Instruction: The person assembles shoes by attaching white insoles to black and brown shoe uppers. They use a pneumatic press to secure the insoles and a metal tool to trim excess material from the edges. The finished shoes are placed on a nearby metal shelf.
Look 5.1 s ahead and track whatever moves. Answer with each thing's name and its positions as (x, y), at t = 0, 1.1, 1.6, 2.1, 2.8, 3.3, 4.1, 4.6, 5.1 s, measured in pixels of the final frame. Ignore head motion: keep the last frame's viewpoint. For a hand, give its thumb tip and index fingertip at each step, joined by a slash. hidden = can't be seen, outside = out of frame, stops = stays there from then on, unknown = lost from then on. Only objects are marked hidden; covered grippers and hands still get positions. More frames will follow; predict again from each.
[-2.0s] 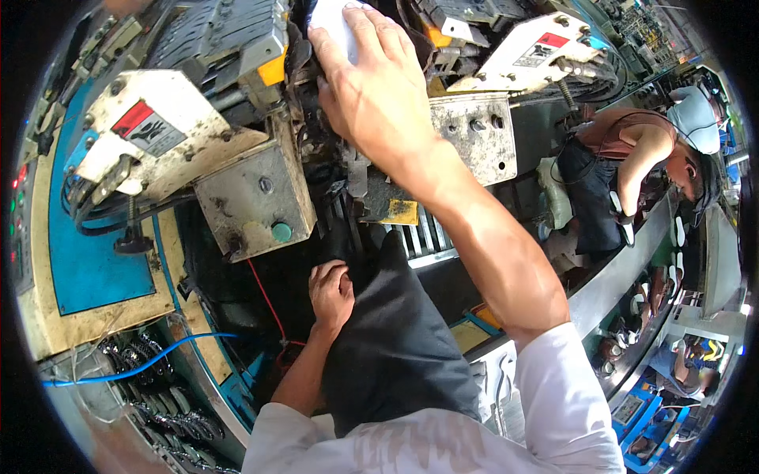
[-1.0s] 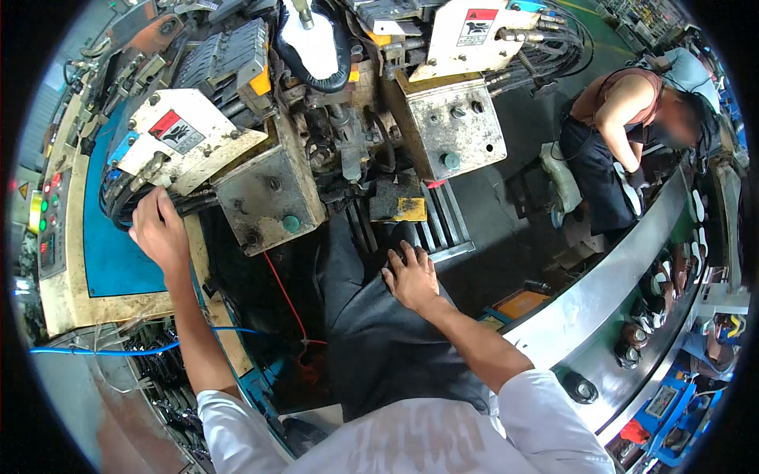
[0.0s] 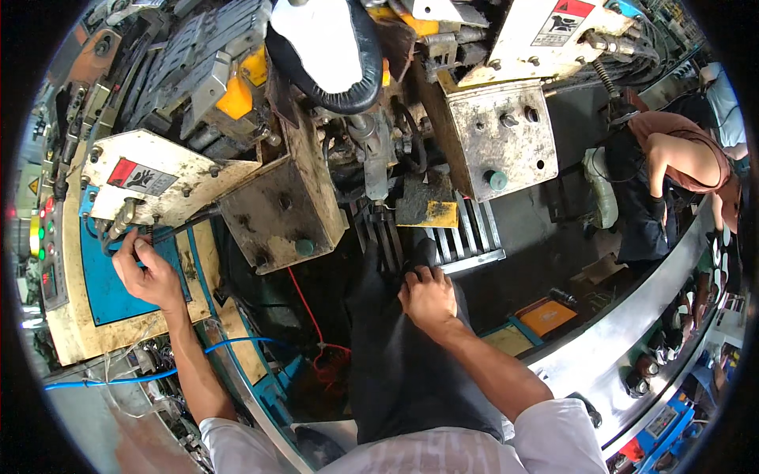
black shoe with white insole: (324, 47) (324, 47) (324, 47) (324, 47) (358, 219) outside (438, 456) (441, 401) (451, 406)
metal lasting pliers: hidden hidden hidden hidden hidden hidden (543, 441) (543, 397) (547, 395)
left hand: (136, 240)/(132, 228) (139, 237)/(137, 225) (146, 228)/(144, 217) (193, 239)/(189, 217) (327, 156)/(360, 156) (437, 456)/(454, 395) (424, 415)/(405, 363) (427, 374)/(409, 344) (415, 389)/(405, 356)
right hand: (403, 288)/(413, 280) (410, 288)/(418, 280) (416, 283)/(424, 277) (409, 282)/(417, 271) (421, 286)/(427, 266) (489, 427)/(511, 338) (456, 403)/(450, 343) (535, 369)/(546, 357) (544, 382)/(541, 376)

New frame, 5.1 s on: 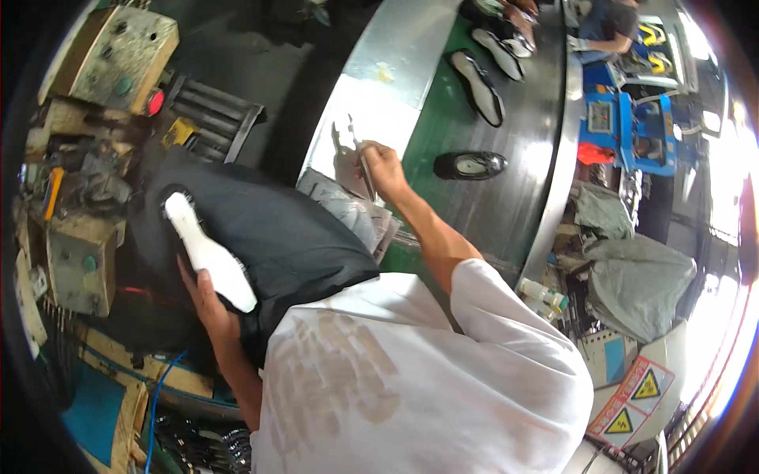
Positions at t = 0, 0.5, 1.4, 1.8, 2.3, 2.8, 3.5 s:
black shoe with white insole: (209, 252) (196, 266) (182, 294) (179, 289) (187, 284) (180, 285) (160, 293)
metal lasting pliers: (359, 156) (166, 205) (174, 231) (147, 218) (155, 219) (163, 219) (205, 161)
left hand: (197, 270)/(186, 254) (226, 259)/(191, 246) (204, 286)/(202, 257) (207, 285)/(200, 258) (211, 280)/(200, 259) (206, 282)/(206, 257) (185, 319)/(212, 269)
right hand: (357, 151)/(353, 150) (221, 186)/(212, 170) (228, 206)/(223, 197) (193, 197)/(184, 176) (205, 186)/(195, 173) (212, 192)/(204, 181) (245, 174)/(243, 155)

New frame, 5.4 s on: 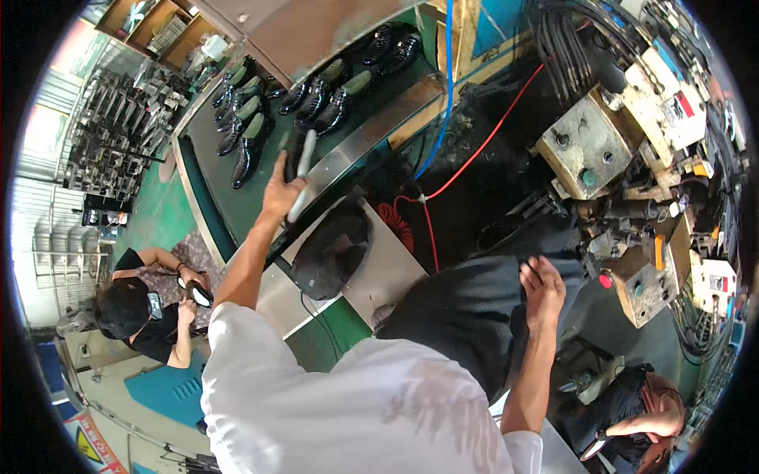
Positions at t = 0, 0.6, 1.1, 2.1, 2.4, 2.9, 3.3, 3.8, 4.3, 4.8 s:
black shoe with white insole: (299, 172) (263, 142) hidden hidden hidden hidden hidden hidden hidden hidden
black shoe with white insole: hidden hidden hidden (502, 463) (571, 440) (611, 370) (620, 368) (609, 377) (602, 372) (621, 367)
left hand: (314, 183)/(293, 153) (254, 179)/(269, 150) (282, 145)/(283, 139) (559, 324)/(563, 323) (590, 386)/(610, 378) (581, 310)/(590, 302) (581, 307)/(590, 305) (578, 312)/(584, 306) (562, 315)/(568, 298) (576, 281)/(584, 278)
right hand: (542, 260)/(538, 252) (559, 289)/(555, 285) (556, 301)/(550, 291) (491, 455)/(482, 458) (547, 415)/(540, 416) (574, 325)/(581, 323) (577, 328)/(582, 321) (566, 326)/(576, 321) (565, 333)/(565, 324) (500, 356)/(530, 336)

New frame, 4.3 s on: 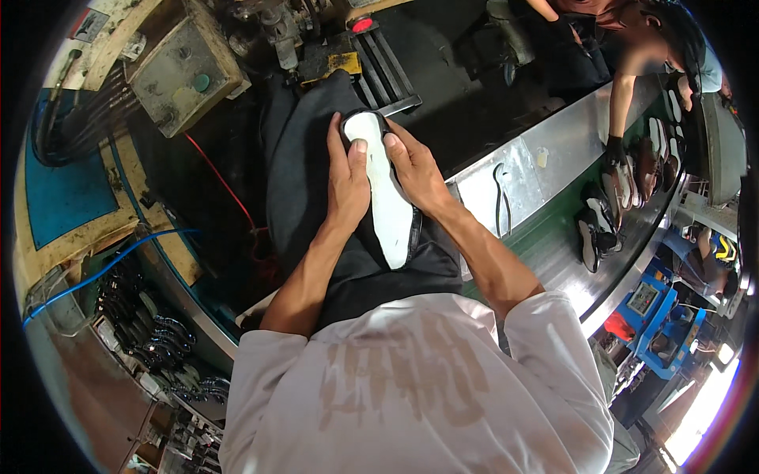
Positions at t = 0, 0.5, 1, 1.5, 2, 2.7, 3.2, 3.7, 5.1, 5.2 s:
black shoe with white insole: (384, 190) (368, 161) (363, 161) outside outside outside outside hidden hidden hidden
left hand: (356, 142)/(344, 120) (314, 116)/(315, 99) (311, 120)/(313, 112) (318, 85)/(307, 73) (277, 98)/(276, 87) (275, 131)/(270, 114) (274, 131)/(272, 115) (275, 126)/(274, 112) (232, 140)/(233, 128) (242, 135)/(244, 123)
right hand: (386, 138)/(385, 122) (389, 241)/(364, 207) (392, 238)/(364, 210) (268, 2)/outside outside (225, 17)/outside outside unknown

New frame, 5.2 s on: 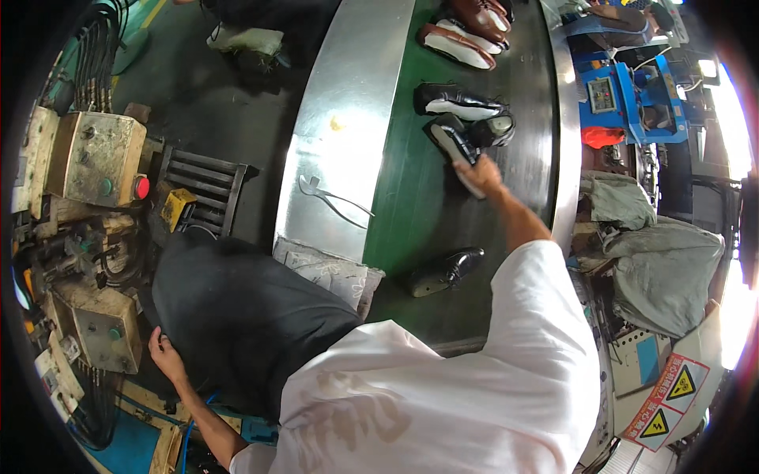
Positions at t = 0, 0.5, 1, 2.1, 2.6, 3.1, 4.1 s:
black shoe with white insole: hidden hidden hidden hidden (46, 284) (51, 283) (122, 397)
black shoe with white insole: (459, 154) (358, 175) (165, 389) (170, 360) (164, 351) (97, 296) hidden
left hand: (161, 336)/(155, 326) (168, 242)/(162, 219) (149, 307)/(146, 296) (177, 296)/(167, 286) (158, 297)/(157, 285) (53, 308)/(56, 289) (144, 414)/(123, 384)
right hand: (456, 164)/(479, 158) (358, 176)/(369, 172) (177, 310)/(172, 269) (190, 311)/(178, 268) (263, 329)/(223, 334) (187, 304)/(147, 295) (76, 314)/(50, 311)

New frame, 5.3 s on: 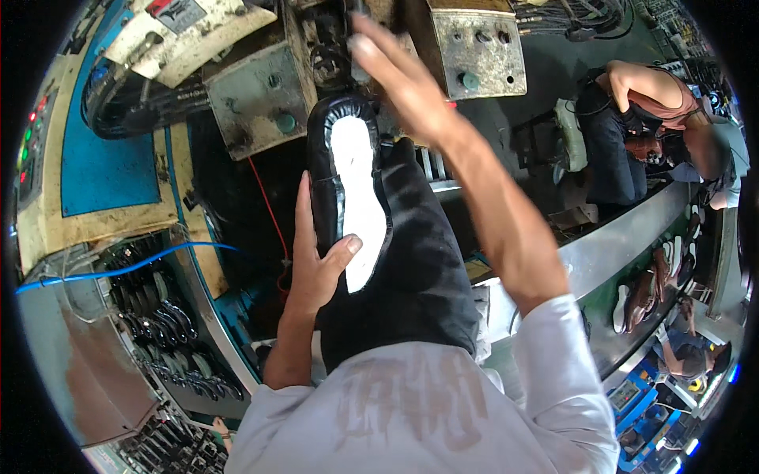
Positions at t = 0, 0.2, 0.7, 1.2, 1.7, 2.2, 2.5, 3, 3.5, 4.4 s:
black shoe with white insole: (353, 192) (389, 237) (404, 258) (407, 258) (408, 257) (404, 261) (398, 268) (397, 260) (304, 302) (232, 401)
metal lasting pliers: (520, 300) (520, 300) (525, 289) (508, 234) (445, 164) (419, 203) (413, 204) (472, 241) (426, 257) (444, 242)
left hand: (356, 241)/(310, 173) (387, 270)/(347, 209) (407, 273)/(375, 230) (413, 275)/(380, 232) (413, 278)/(377, 236) (404, 275)/(377, 234) (394, 276)/(372, 236) (396, 281)/(375, 240) (323, 315)/(274, 281) (252, 413)/(238, 401)
right hand: (356, 54)/(355, 25) (413, 145)/(377, 140) (507, 291)/(532, 286) (493, 253)/(485, 224) (439, 193)/(449, 177) (446, 202)/(449, 191) (435, 218)/(439, 205) (450, 252)/(461, 242) (442, 260)/(441, 251) (456, 244)/(458, 233)

